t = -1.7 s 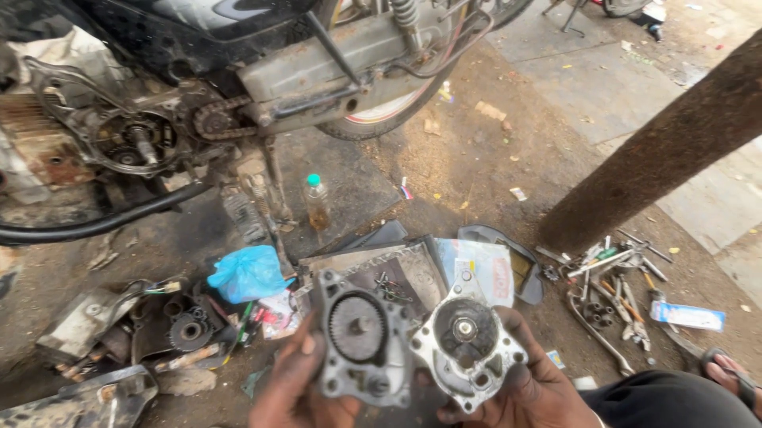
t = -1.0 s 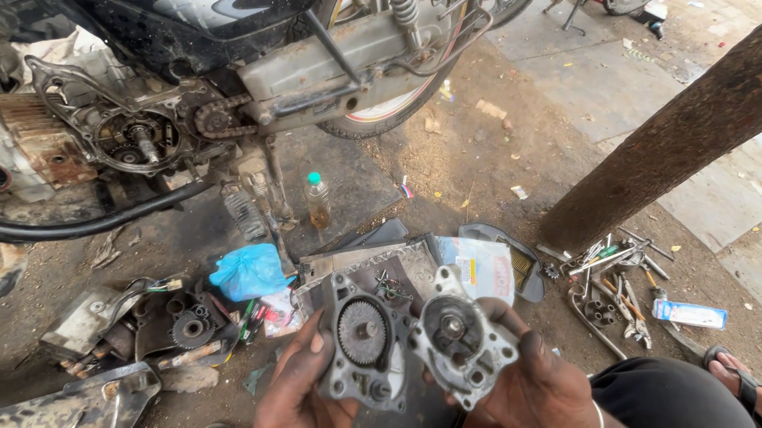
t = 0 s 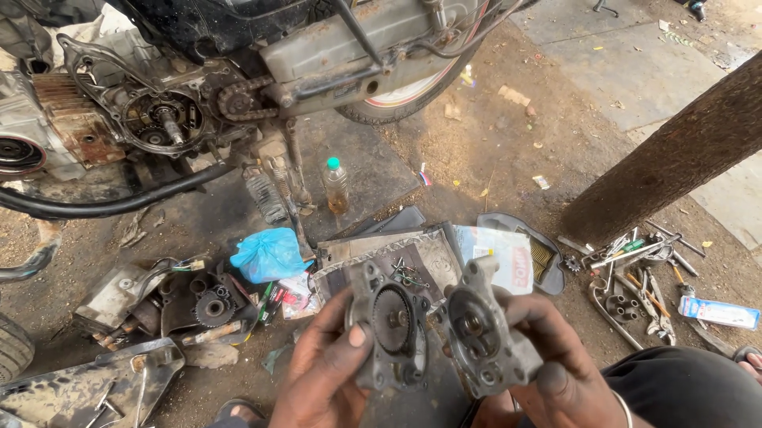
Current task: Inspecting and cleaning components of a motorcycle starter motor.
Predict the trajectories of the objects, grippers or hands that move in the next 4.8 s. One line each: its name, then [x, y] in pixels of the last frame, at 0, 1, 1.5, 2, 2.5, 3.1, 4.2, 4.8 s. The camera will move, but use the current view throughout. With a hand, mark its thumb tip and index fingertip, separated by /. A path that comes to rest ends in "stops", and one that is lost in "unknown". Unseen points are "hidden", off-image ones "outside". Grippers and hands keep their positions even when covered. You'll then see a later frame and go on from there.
grey starter housing half with toothed gear: [389, 325] [411, 347] [392, 357] [389, 357] [384, 350] [374, 347] [374, 340] [382, 333]
silver starter housing cover with bearing: [482, 329] [455, 356] [438, 365] [438, 364] [437, 359] [418, 350] [413, 349] [408, 339]
left hand: [357, 330]/[366, 288] [414, 366]/[412, 287] [383, 360]/[408, 291] [385, 357]/[409, 288] [418, 373]/[399, 283] [411, 379]/[387, 284] [403, 378]/[385, 279] [408, 360]/[389, 276]
right hand: [562, 359]/[506, 324] [450, 414]/[490, 316] [459, 402]/[469, 351] [445, 414]/[467, 343] [437, 408]/[458, 331] [417, 410]/[439, 337] outside/[437, 319] [445, 360]/[433, 319]

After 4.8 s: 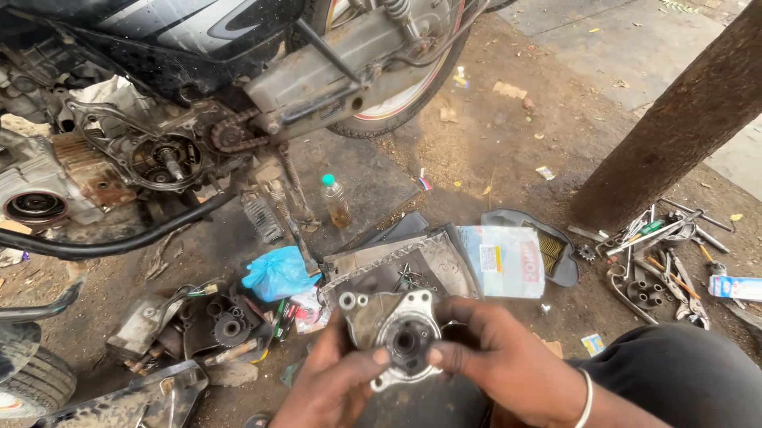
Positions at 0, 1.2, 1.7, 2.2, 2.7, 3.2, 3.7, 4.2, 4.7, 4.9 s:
grey starter housing half with toothed gear: [367, 333] [417, 367] [419, 370] [427, 377] [424, 371] [422, 371] [417, 361] [418, 360] [414, 363] [412, 360]
silver starter housing cover with bearing: [395, 338] [470, 378] [469, 383] hidden hidden hidden [444, 388] [445, 390] [436, 392] [436, 391]
left hand: [386, 354]/[376, 280] [422, 395]/[434, 361] [401, 380]/[423, 349] [397, 388]/[420, 353] [405, 381]/[423, 340] [405, 383]/[417, 342] [395, 376]/[409, 335] [402, 382]/[407, 330] [403, 379]/[406, 330] [405, 380]/[402, 326]
right hand: [433, 356]/[423, 318] [474, 380]/[463, 356] [482, 377]/[464, 360] [492, 393]/[480, 370] [463, 386]/[459, 358] [475, 394]/[472, 373] [485, 384]/[460, 363] [479, 386]/[456, 353] [478, 380]/[454, 351] [467, 393]/[450, 352]

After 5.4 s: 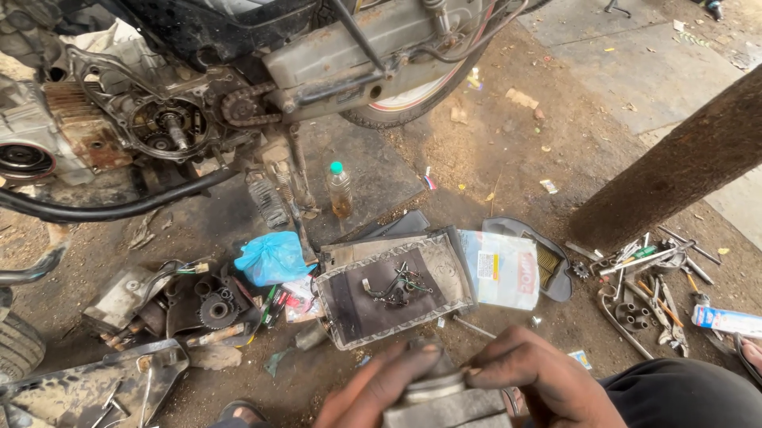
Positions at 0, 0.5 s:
left hand: [424, 399]/[427, 350] [431, 400]/[425, 334]
right hand: [492, 417]/[478, 385] [498, 415]/[478, 358]

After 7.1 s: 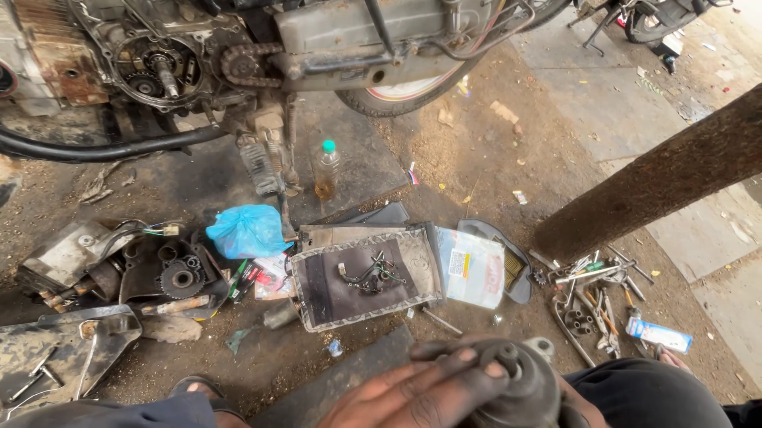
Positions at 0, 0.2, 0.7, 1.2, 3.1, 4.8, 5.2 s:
grey starter housing half with toothed gear: [514, 383] [467, 365] hidden hidden [424, 350] hidden [403, 259]
silver starter housing cover with bearing: hidden [509, 380] [441, 335] [448, 335] [426, 386] hidden [430, 278]
left hand: [471, 408]/[488, 368] [459, 403]/[445, 376] [394, 340]/[391, 330] [413, 354]/[410, 318] [438, 402]/[420, 296] unknown
right hand: [546, 365]/[462, 341] [546, 330]/[460, 305] [471, 329]/[457, 295] [480, 328]/[467, 295] [438, 391]/[449, 317] unknown

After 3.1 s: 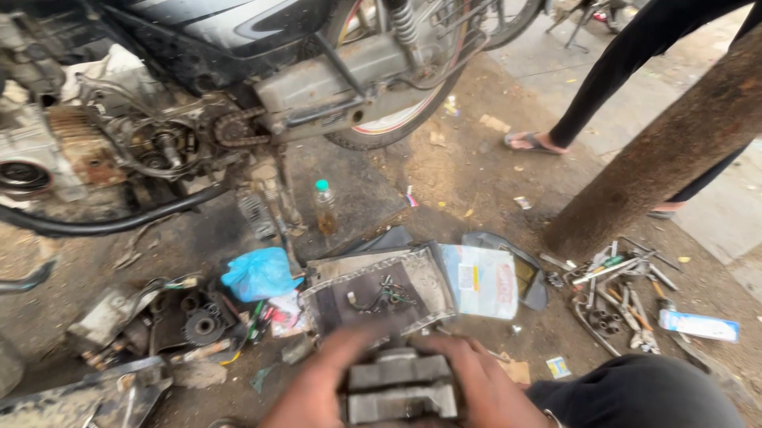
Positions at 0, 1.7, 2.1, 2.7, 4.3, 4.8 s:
grey starter housing half with toothed gear: [399, 370] hidden [371, 286] [350, 317] hidden hidden
silver starter housing cover with bearing: [402, 404] hidden [396, 301] [382, 326] outside [352, 425]

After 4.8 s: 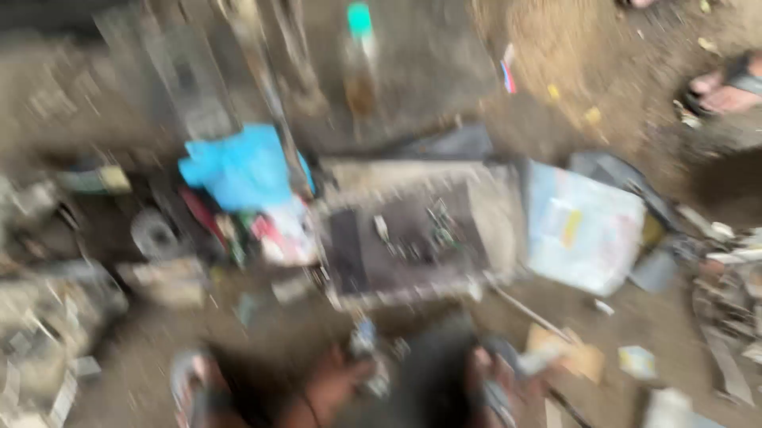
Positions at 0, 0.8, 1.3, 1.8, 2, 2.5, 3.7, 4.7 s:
silver starter housing cover with bearing: [374, 366] [393, 400] [395, 393] [400, 405] [397, 403] [389, 399] outside [409, 394]
pliers with brown handles: hidden [431, 412] [428, 395] [446, 387] [432, 394] [449, 400] outside hidden
left hand: [378, 384]/[370, 365] [400, 399]/[398, 387] [400, 393]/[394, 386] [404, 399]/[401, 392] [403, 400]/[402, 390] [385, 375]/[383, 377] [405, 412]/[408, 395] [397, 393]/[392, 376]

